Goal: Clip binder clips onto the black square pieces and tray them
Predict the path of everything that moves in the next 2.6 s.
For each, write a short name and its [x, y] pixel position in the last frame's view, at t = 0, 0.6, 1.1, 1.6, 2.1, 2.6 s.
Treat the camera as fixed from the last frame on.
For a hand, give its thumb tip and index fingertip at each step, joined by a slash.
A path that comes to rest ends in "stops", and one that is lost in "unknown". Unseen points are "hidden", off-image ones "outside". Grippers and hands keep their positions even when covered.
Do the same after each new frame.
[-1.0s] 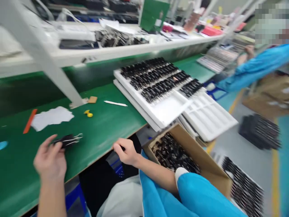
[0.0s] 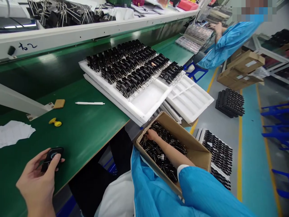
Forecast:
black square piece: hidden [57, 156] [56, 169] [54, 167] [59, 165] [63, 162]
black binder clip: hidden [48, 166] [45, 177] [43, 178] [48, 174] [51, 173]
black binder clip: hidden [141, 144] [54, 155] [55, 154] [68, 154] [70, 152]
right hand: [146, 135]/[146, 132] [141, 139]/[140, 142] [51, 150]/[62, 148] [58, 154]/[65, 150] [68, 148]/[75, 149] [65, 153]/[70, 150]

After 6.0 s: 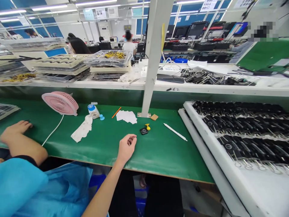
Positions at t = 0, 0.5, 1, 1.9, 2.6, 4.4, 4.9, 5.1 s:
black square piece: [144, 131] [143, 132] [139, 141] [140, 141] [140, 145] stops
black binder clip: hidden hidden [183, 186] [141, 144] [148, 146] [132, 148] stops
left hand: [136, 138]/[137, 137] [143, 133]/[142, 130] [141, 142]/[139, 137] [144, 147]/[143, 144] [141, 145]/[140, 140] [140, 144]/[137, 139] stops

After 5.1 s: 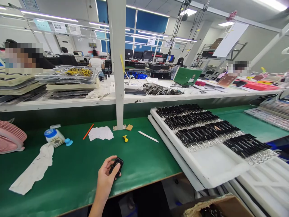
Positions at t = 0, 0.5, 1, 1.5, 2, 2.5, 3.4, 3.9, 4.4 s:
black square piece: [118, 163] [120, 164] [121, 167] [125, 174] [126, 173] [245, 153] [232, 153] stops
black binder clip: [112, 169] [113, 169] [114, 171] [118, 176] [119, 174] [235, 146] [224, 147] stops
black binder clip: hidden [144, 167] [132, 167] [133, 172] [133, 171] [257, 163] [239, 160] stops
black square piece: hidden hidden hidden hidden [77, 176] [77, 176] [111, 157] [106, 157] [105, 161]
left hand: [119, 163]/[116, 157] [121, 165]/[120, 159] [123, 167]/[123, 162] [128, 174]/[130, 168] [126, 169]/[125, 159] [119, 159]/[119, 154] [112, 157]/[109, 153] [110, 156]/[105, 153] [109, 163]/[104, 158]

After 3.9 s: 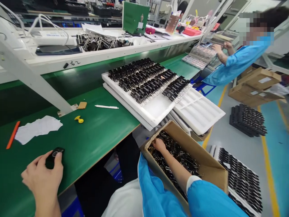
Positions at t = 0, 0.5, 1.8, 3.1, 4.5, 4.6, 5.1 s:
black square piece: [56, 155] [50, 163] [68, 160] [70, 154] [70, 160] [71, 161] [63, 160]
black binder clip: hidden hidden [87, 148] [71, 163] [76, 167] [76, 166] [66, 166]
black binder clip: hidden hidden hidden hidden [98, 136] [94, 137] [71, 148]
left hand: [62, 152]/[55, 151] [58, 161]/[51, 159] [79, 154]/[79, 148] [71, 150]/[67, 148] [76, 156]/[77, 151] [80, 156]/[80, 150] [74, 155]/[74, 149]

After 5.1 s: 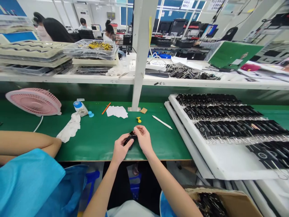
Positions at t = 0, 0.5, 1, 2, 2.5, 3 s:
black square piece: [132, 138] [133, 140] [132, 140] [138, 147] [277, 155] [267, 153]
black binder clip: [126, 142] [127, 143] [127, 143] [132, 147] [264, 145] [256, 144]
black binder clip: [133, 133] [137, 137] [143, 137] [143, 145] outside [276, 161]
left hand: [134, 139]/[133, 135] [135, 141]/[135, 138] [135, 140]/[135, 136] [139, 146]/[137, 137] [132, 136]/[132, 132] [132, 137]/[132, 132]
right hand: [135, 127]/[136, 128] [139, 138]/[139, 137] [148, 135]/[145, 136] [144, 148]/[142, 143] [277, 160]/outside [268, 159]/[276, 161]

